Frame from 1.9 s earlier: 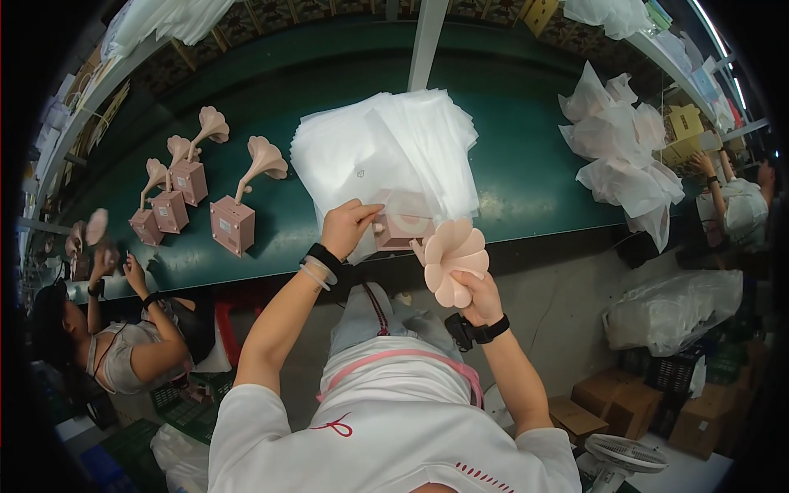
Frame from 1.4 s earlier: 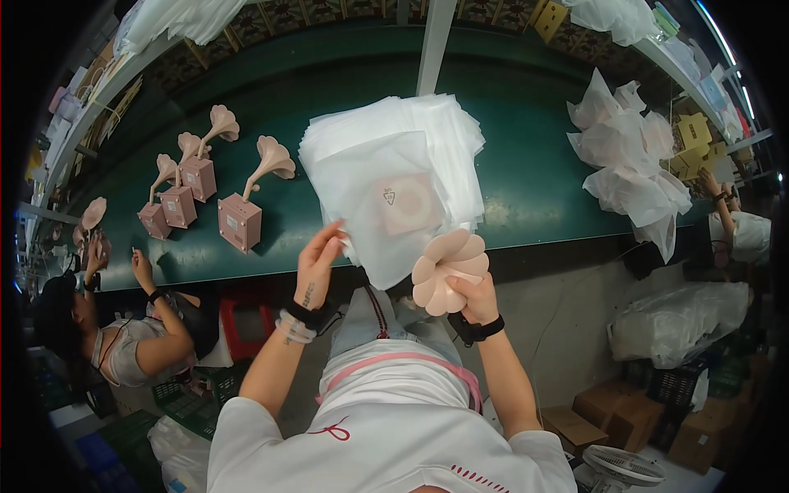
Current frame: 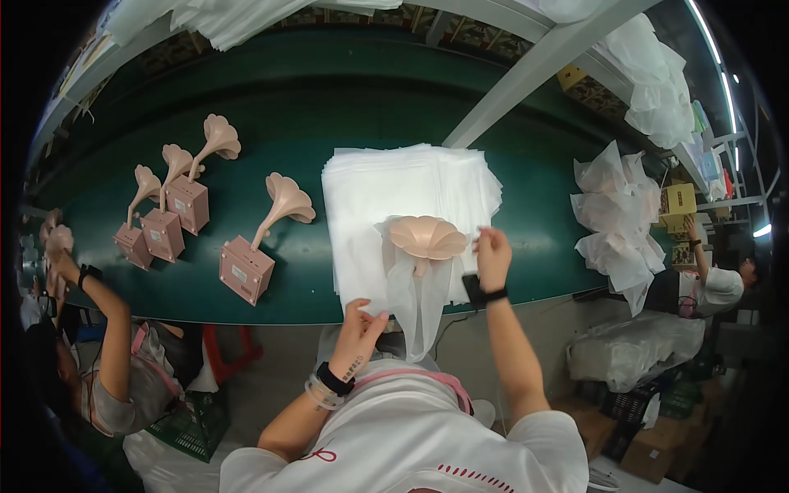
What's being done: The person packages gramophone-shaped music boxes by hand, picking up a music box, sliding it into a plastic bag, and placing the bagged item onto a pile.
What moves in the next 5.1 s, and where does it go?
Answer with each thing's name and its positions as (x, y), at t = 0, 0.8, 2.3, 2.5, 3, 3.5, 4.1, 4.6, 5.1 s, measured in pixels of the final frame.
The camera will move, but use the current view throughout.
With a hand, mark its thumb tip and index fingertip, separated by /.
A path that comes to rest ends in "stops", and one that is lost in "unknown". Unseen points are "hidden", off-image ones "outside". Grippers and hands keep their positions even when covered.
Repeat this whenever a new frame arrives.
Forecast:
pink gramophone music box: (424, 250) (444, 244) hidden hidden hidden hidden hidden hidden hidden
translucent white plastic bag: (417, 290) (442, 252) (598, 177) stops
pink gramophone music box: (261, 238) (261, 238) (270, 230) (360, 278) (527, 328) (496, 363) (478, 368) (429, 357) (432, 328)
translucent white plastic bag: hidden hidden (397, 244) (397, 244) (397, 244) (399, 243) (395, 245) (404, 253) (418, 268)
left hand: (397, 323)/(382, 308) (431, 211)/(424, 214) (276, 278)/(235, 229) (326, 312)/(309, 272) (401, 305)/(396, 280) (397, 285)/(387, 287) (402, 291)/(392, 287) (395, 278)/(393, 273) (413, 305)/(412, 301)
right hand: (477, 237)/(476, 233) (517, 270)/(516, 268) (437, 275)/(428, 267) (447, 284)/(411, 285) (510, 372)/(516, 357) (497, 395)/(499, 379) (490, 402)/(492, 378) (455, 386)/(448, 372) (448, 361)/(443, 346)

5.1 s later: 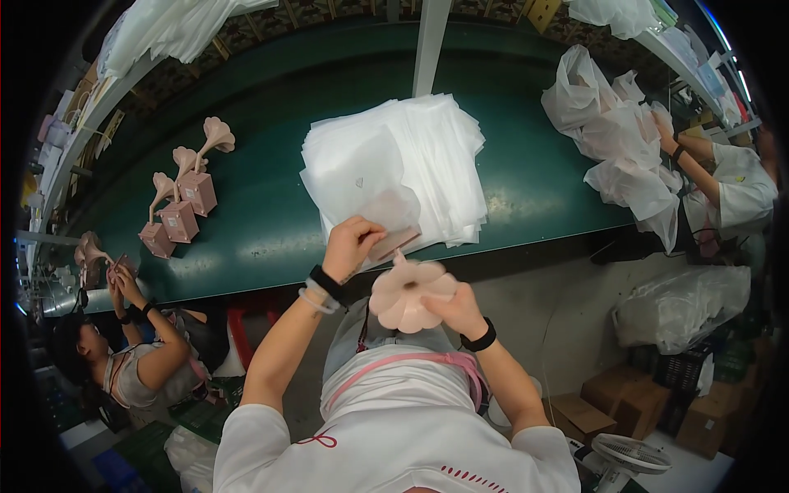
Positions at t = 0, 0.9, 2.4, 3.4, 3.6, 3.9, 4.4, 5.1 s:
pink gramophone music box: (402, 261) (403, 241) (400, 196) (406, 205) (395, 205) (398, 181) (389, 180) (538, 146)
translucent white plastic bag: (361, 191) (364, 198) (372, 196) (390, 199) (379, 195) (398, 217) (388, 216) (510, 139)
left hand: (382, 242)/(382, 238) (364, 265)/(336, 242) (372, 251)/(355, 241) (360, 268)/(353, 255) (370, 240)/(346, 217) (370, 229)/(367, 209) (344, 207)/(343, 210) (517, 61)/(511, 69)
right hand: (430, 300)/(425, 285) (438, 280)/(430, 254) (424, 229)/(422, 207) (432, 218)/(441, 194) (419, 205)/(423, 181) (394, 158)/(404, 154) (413, 192)/(424, 183) (583, 139)/(574, 140)

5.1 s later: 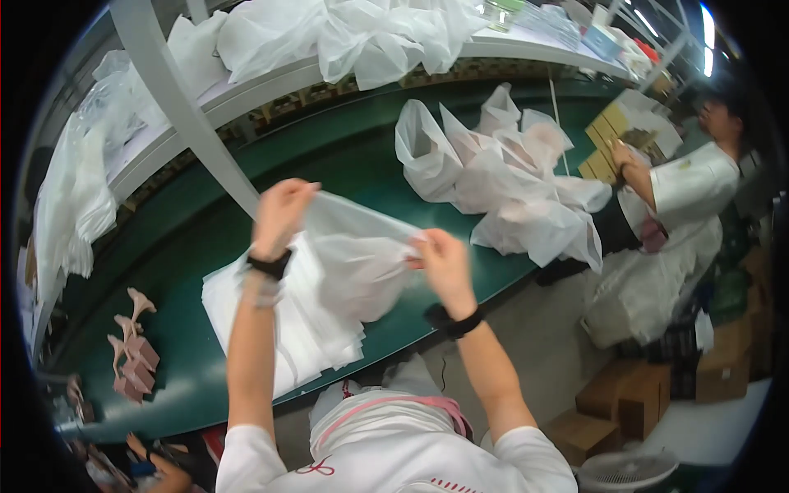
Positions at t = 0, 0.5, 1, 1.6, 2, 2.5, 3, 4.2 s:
translucent white plastic bag: (357, 256) (430, 152) stops
pink gramophone music box: (139, 330) (139, 330) (149, 314) (208, 365) (355, 390) (357, 419) (330, 399) (290, 404)
translucent white plastic bag: hidden (255, 321) (255, 321) (255, 321) (255, 321) (266, 332) (265, 330) (244, 362)
left hand: (317, 188)/(317, 197) (351, 305)/(350, 294) (153, 317)/(143, 313) (230, 377)/(223, 370) (301, 374)/(296, 364) (297, 363)/(287, 361) (305, 364)/(299, 361) (280, 375)/(282, 371)
right hand: (422, 237)/(416, 240) (494, 243)/(504, 227) (271, 401)/(267, 391) (232, 398)/(248, 380) (378, 422)/(384, 410) (396, 445)/(394, 433) (365, 425)/(364, 411) (325, 428)/(320, 417)

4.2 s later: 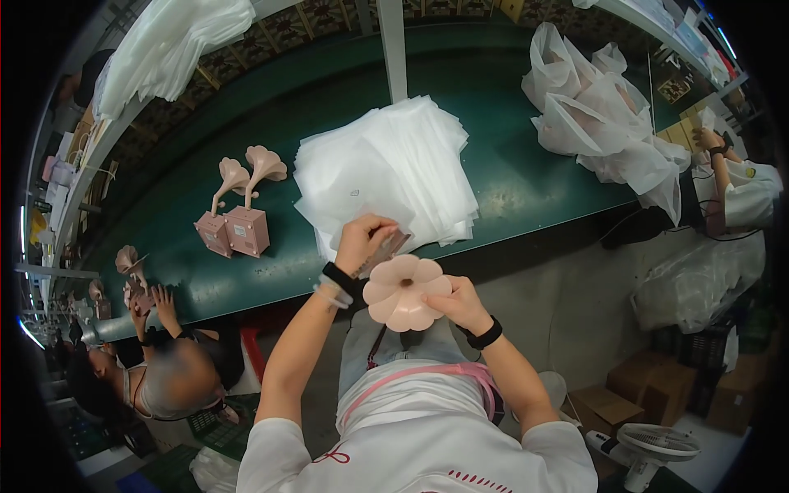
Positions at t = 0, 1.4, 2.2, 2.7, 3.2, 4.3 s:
pink gramophone music box: (394, 265) (369, 199) (370, 178) (370, 178) (353, 146) hidden
translucent white plastic bag: (357, 203) (346, 199) (376, 211) (382, 214) (357, 171) (551, 67)
left hand: (389, 231)/(392, 228) (400, 255)/(402, 247) (398, 280)/(399, 277) (356, 200)/(357, 204) (306, 151)/(302, 154) (341, 208)/(335, 203)
right hand: (428, 298)/(423, 286) (428, 230)/(410, 222) (409, 131)/(414, 135) (404, 182)/(412, 185) (395, 142)/(396, 143) (581, 212)/(588, 210)

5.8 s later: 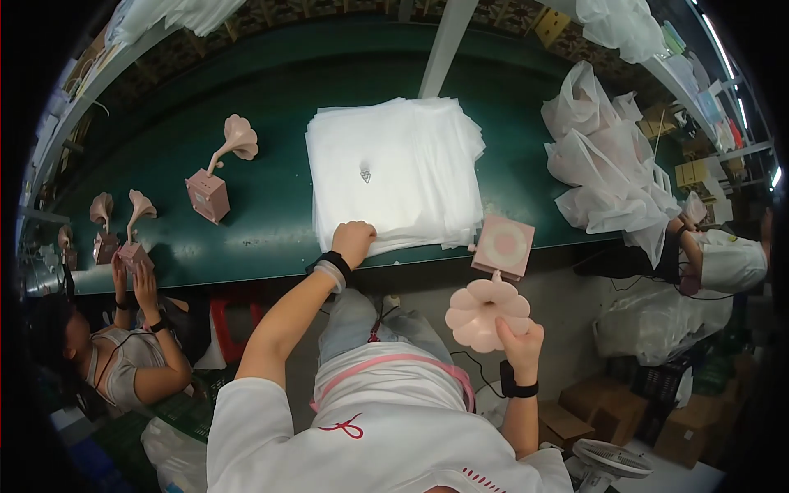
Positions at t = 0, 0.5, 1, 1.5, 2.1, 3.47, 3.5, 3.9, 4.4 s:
pink gramophone music box: (496, 282) (469, 306) (434, 309) (433, 306) (428, 301) (398, 294) (397, 291) (398, 276) (416, 251)
translucent white plastic bag: (366, 179) (364, 179) (367, 182) (369, 183) (369, 185) (365, 184) (365, 183) (368, 190) (366, 214)
left hand: (369, 239)/(371, 237) (367, 240)/(369, 239) (378, 242)/(369, 237) (377, 240)/(367, 235) (382, 242)/(366, 236) (366, 216)/(367, 211) (366, 216)/(367, 211) (386, 214)/(390, 207) (376, 278)/(347, 243)
right hand: (499, 321)/(502, 315) (487, 345)/(486, 338) (462, 342)/(459, 335) (456, 346)/(453, 337) (447, 341)/(446, 335) (441, 320)/(441, 313) (437, 315)/(437, 308) (428, 303)/(427, 296) (453, 276)/(443, 261)

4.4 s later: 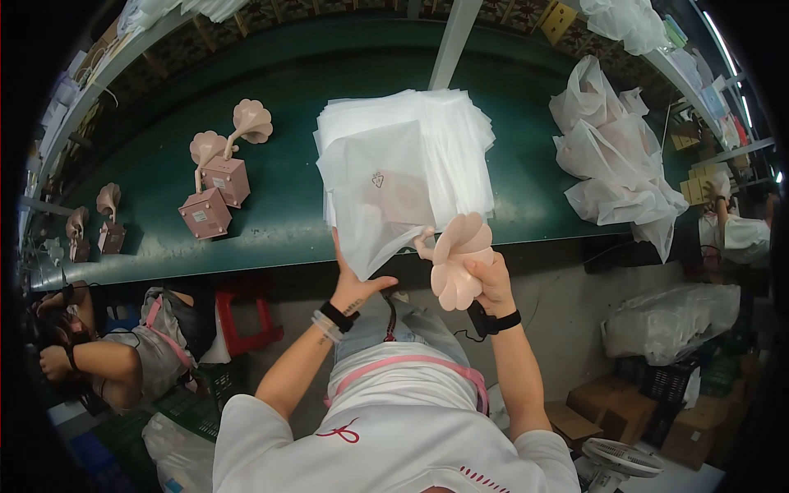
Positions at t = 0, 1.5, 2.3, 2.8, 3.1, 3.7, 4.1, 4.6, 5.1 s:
pink gramophone music box: (430, 235) (417, 225) (402, 195) (393, 163) (393, 163) (393, 163) (393, 163) (393, 163) (390, 153)
translucent white plastic bag: (380, 197) (378, 204) (384, 192) (398, 214) (386, 203) (397, 203) (401, 199) (398, 164) (392, 151)
left hand: (389, 263)/(360, 226) (368, 246)/(355, 221) (410, 253)/(415, 254) (402, 256)/(390, 254) (391, 232)/(375, 216) (388, 198)/(387, 180) (371, 169)/(363, 159) (365, 148)/(359, 145) (361, 146)/(356, 148)
right hand: (467, 260)/(457, 245) (463, 245)/(451, 231) (436, 209)/(434, 185) (433, 142)/(434, 150) (425, 202)/(428, 199) (414, 180)/(416, 170) (427, 167)/(428, 161) (425, 129)/(427, 134) (431, 124)/(436, 125)

